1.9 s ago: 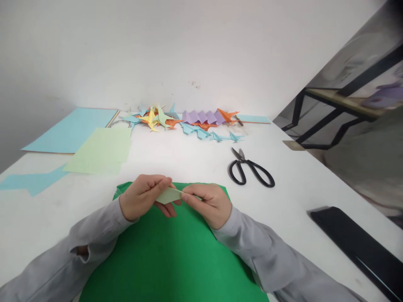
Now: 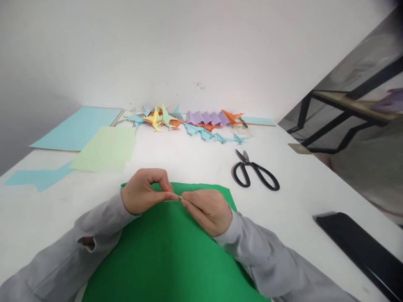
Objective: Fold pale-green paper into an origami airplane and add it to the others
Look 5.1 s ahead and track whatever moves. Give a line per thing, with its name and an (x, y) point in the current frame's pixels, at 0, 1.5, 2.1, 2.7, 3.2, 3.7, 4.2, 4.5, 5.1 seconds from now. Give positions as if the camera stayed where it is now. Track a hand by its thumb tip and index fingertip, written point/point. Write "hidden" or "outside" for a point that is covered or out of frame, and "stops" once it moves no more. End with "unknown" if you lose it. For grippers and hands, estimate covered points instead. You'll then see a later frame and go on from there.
pale-green folded origami paper: (179, 198) (174, 189) (173, 187) (175, 185) (176, 183) (186, 201) (184, 198) (176, 198) (178, 197)
left hand: (180, 197)/(166, 196) (179, 188)/(175, 192) (184, 199)/(178, 192) (184, 187)/(174, 198) (178, 178)/(176, 166) (185, 200)/(185, 202) (183, 197)/(181, 204) (182, 203)/(183, 200) (181, 199)/(182, 200)
right hand: (185, 200)/(182, 210) (181, 194)/(182, 202) (186, 194)/(183, 205) (180, 194)/(181, 202) (184, 188)/(184, 197) (184, 188)/(173, 181) (184, 203)/(179, 203) (184, 205)/(189, 214) (186, 201)/(182, 204)

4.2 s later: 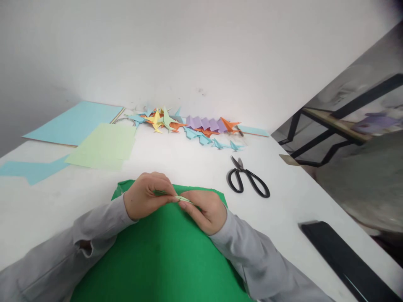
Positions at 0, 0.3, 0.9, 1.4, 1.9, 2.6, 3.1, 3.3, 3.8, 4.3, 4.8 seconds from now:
left hand: (181, 197)/(179, 204) (180, 203)/(181, 200) (178, 200)/(179, 201) (176, 201)/(174, 207) (175, 199)/(175, 203) stops
right hand: (182, 203)/(176, 204) (182, 205)/(184, 215) (183, 202)/(178, 205) (183, 205)/(179, 209) (181, 202)/(177, 200) (184, 200)/(177, 201) (182, 201)/(177, 199) (185, 200)/(178, 197) (183, 199)/(178, 197) (186, 201)/(181, 206) (182, 201)/(179, 202)

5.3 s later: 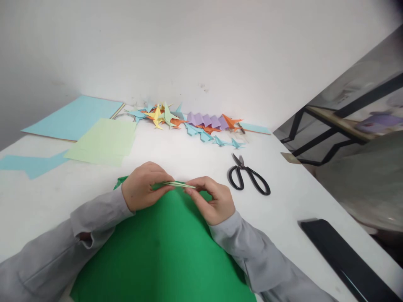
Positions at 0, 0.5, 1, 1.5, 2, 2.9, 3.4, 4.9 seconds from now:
pale-green folded origami paper: (178, 185) (177, 193) (177, 196) (180, 191) (181, 191) (178, 187) (182, 181) (188, 176)
left hand: (173, 186)/(175, 185) (174, 191)/(175, 196) (174, 194)/(172, 201) (177, 192)/(180, 196) (178, 190)/(181, 193) (172, 183)/(182, 184) (176, 186)/(181, 178) (182, 185)/(184, 185)
right hand: (188, 189)/(186, 186) (181, 195)/(178, 196) (178, 199)/(175, 197) (184, 194)/(180, 191) (185, 193)/(180, 189) (183, 189)/(183, 190) (193, 177)/(188, 176) (182, 187)/(182, 184)

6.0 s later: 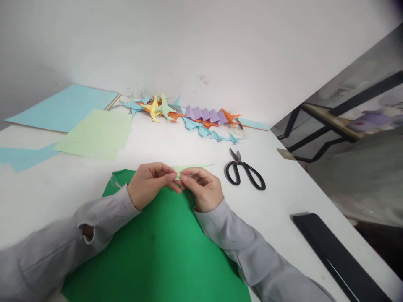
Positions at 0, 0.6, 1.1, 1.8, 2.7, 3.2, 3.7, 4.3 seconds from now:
pale-green folded origami paper: (181, 171) (181, 171) (180, 173) (179, 173) (181, 173) (181, 172) (177, 178) (175, 169)
left hand: (183, 175)/(178, 177) (183, 176)/(176, 177) (179, 177)/(176, 174) (181, 180)/(168, 171) (180, 183)/(172, 171) (179, 180)/(170, 169) (182, 184)/(173, 164) (174, 171)/(162, 157)
right hand: (181, 176)/(183, 174) (181, 178)/(182, 174) (181, 178)/(181, 173) (178, 181)/(179, 176) (180, 181)/(183, 172) (190, 170)/(182, 168) (176, 191)/(180, 185) (186, 172)/(190, 175)

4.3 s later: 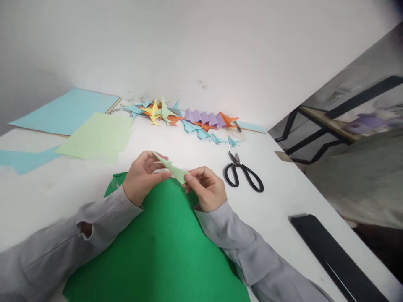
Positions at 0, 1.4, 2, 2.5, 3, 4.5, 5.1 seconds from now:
left hand: (173, 173)/(162, 159) (178, 181)/(180, 176) (178, 182)/(179, 181) stops
right hand: (185, 175)/(189, 177) (182, 181)/(182, 179) (181, 182)/(181, 180) (178, 185)/(182, 180) (179, 181)/(183, 184) stops

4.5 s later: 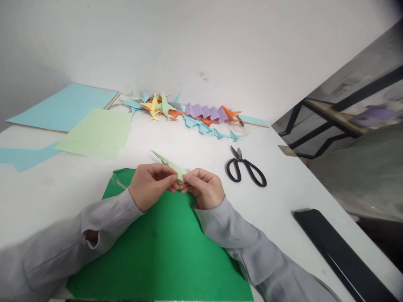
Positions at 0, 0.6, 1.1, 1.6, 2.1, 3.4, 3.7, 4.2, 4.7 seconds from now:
left hand: (181, 176)/(179, 177) (181, 176)/(179, 177) (179, 176)/(177, 177) (180, 176)/(177, 177) (182, 178)/(173, 174) (185, 179)/(174, 177) (185, 180)/(169, 178) (184, 175)/(169, 175) (184, 176)/(170, 169)
right hand: (183, 176)/(185, 180) (181, 176)/(185, 180) (179, 177)/(184, 181) (178, 179)/(186, 175) (177, 181)/(186, 175) (179, 180)/(187, 169) stops

